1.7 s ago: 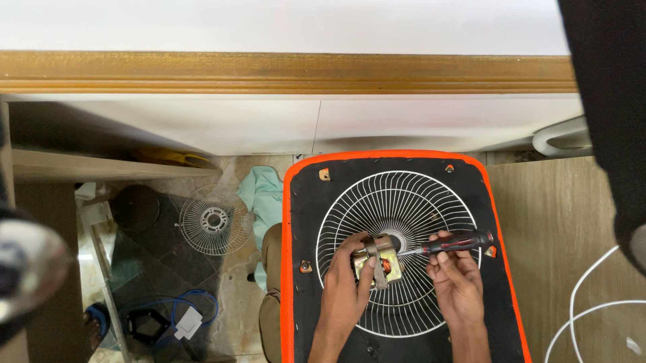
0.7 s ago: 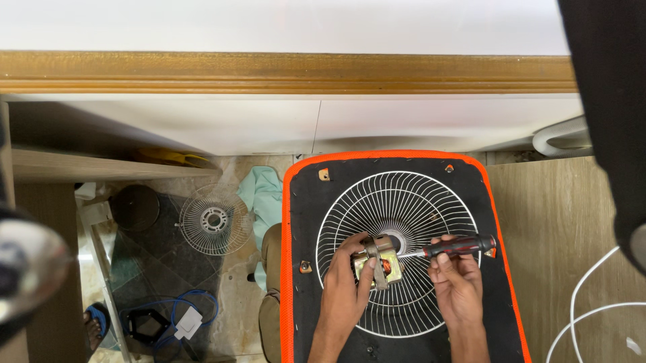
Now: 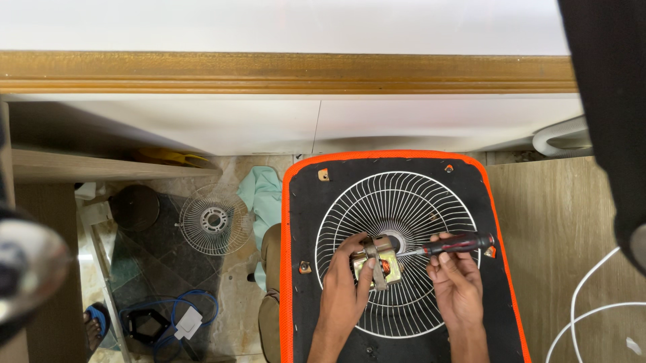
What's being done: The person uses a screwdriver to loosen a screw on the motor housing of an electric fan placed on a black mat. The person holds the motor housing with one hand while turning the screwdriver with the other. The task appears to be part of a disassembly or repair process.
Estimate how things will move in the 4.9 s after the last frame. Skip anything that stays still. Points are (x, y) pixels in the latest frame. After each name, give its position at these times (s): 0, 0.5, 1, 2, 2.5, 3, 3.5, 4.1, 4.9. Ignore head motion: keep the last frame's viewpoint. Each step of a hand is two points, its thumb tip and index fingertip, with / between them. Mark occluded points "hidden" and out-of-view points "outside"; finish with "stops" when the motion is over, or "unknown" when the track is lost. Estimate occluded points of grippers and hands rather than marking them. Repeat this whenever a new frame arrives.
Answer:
metal fan motor with copper windings: (376, 263) (375, 263) (371, 264) (353, 284) (327, 295) (339, 269) (337, 276) (331, 279) (328, 275)
black and red screwdriver: (448, 245) (449, 248) (445, 249) (419, 254) (398, 267) (406, 253) (409, 255) stops
left hand: (371, 259)/(360, 245) (369, 260)/(360, 245) (364, 259)/(353, 246) (376, 296)/(334, 259) (352, 305)/(309, 271) (359, 274)/(326, 247) (336, 268)/(324, 255) (323, 268)/(319, 258) (316, 264)/(317, 254)
right hand: (444, 257)/(444, 239) (444, 254)/(442, 238) (441, 251)/(436, 237) (407, 255)/(403, 251) (387, 270)/(383, 262) (401, 256)/(393, 247) (398, 259)/(400, 245) (396, 256)/(395, 246) (400, 262)/(402, 249)

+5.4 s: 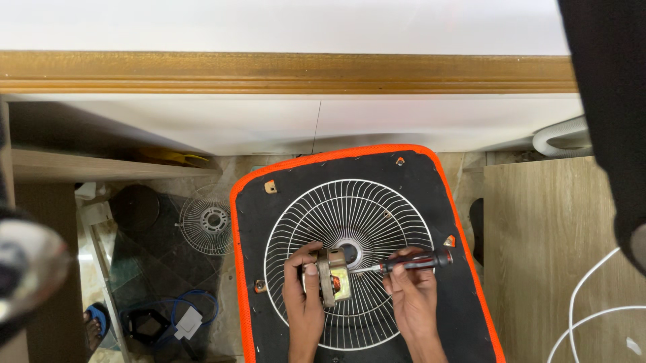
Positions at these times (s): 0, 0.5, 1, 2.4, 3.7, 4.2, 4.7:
metal fan motor with copper windings: (327, 277) (329, 277) (329, 268) (327, 261) (329, 264) stops
black and red screwdriver: (405, 263) (405, 260) (404, 253) (405, 247) stops
left hand: (310, 264)/(316, 256) (313, 263)/(319, 256) (326, 252)/(320, 250) (322, 256)/(313, 243) (350, 270)/(314, 246) stops
right hand: (396, 262)/(399, 247) (400, 268)/(400, 249) (398, 258)/(398, 239) (399, 254)/(402, 237) (397, 249)/(397, 234) (400, 254)/(399, 234) (403, 258)/(404, 238)

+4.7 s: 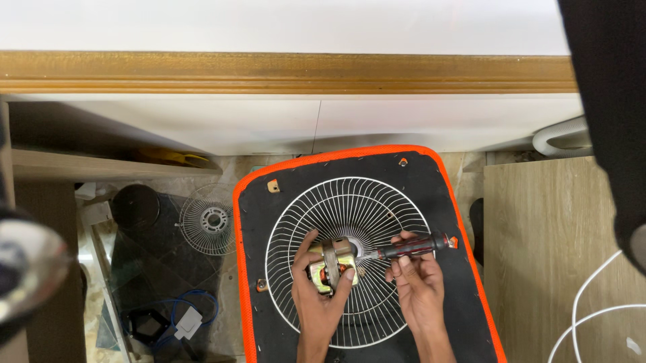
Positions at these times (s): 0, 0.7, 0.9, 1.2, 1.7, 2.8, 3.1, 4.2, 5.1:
left hand: (350, 270)/(318, 249) (344, 268)/(321, 246) (343, 266)/(323, 250) (345, 264)/(326, 247) (348, 261)/(332, 242) stops

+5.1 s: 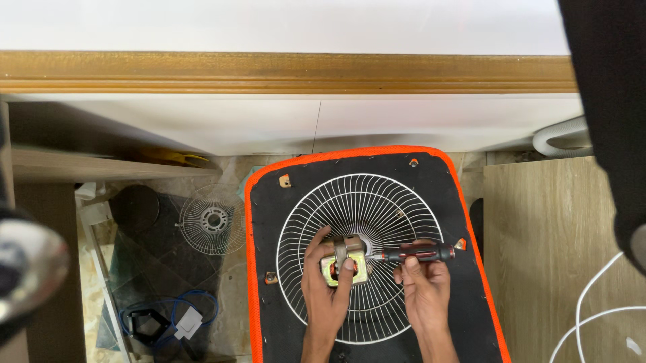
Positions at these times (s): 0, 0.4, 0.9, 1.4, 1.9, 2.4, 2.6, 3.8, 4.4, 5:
black and red screwdriver: (411, 254) (410, 253) (410, 252) (411, 254) (411, 252) (412, 254) (411, 257) (412, 257) (430, 269) (441, 266)
left hand: (349, 259)/(334, 243) (349, 259)/(331, 240) (350, 259)/(335, 242) (349, 259)/(335, 242) (350, 262)/(332, 241) (339, 257)/(334, 241) (339, 256)/(335, 242) (329, 255)/(334, 242) (316, 250)/(327, 240) (331, 254)/(340, 254)
right hand: (409, 255)/(413, 239) (409, 254)/(412, 239) (409, 254)/(413, 237) (410, 258)/(412, 244) (409, 257)/(413, 240) (411, 256)/(414, 243) (412, 256)/(413, 243) (411, 256)/(415, 242) (449, 276)/(449, 259) (471, 270)/(459, 255)

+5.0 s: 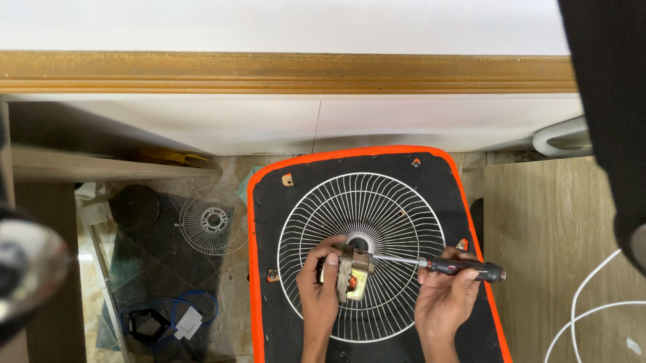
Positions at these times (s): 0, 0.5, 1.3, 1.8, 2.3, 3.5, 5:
metal fan motor with copper windings: (348, 272) (346, 273) (346, 273) (337, 275) (334, 278) (340, 275) (343, 273)
black and red screwdriver: (443, 266) (432, 265) (427, 255) (418, 254) (413, 254) (419, 256) (421, 256)
left hand: (333, 254)/(341, 255) (334, 255)/(340, 254) (341, 258)/(339, 254) (342, 267)/(327, 259) (336, 272)/(321, 260) (342, 267)/(329, 260) (343, 264)/(331, 255)
right hand: (473, 271)/(461, 255) (460, 268)/(448, 253) (446, 261)/(452, 242) (433, 258)/(441, 235) (426, 259)/(436, 233) (437, 259)/(438, 242) (439, 264)/(445, 235)

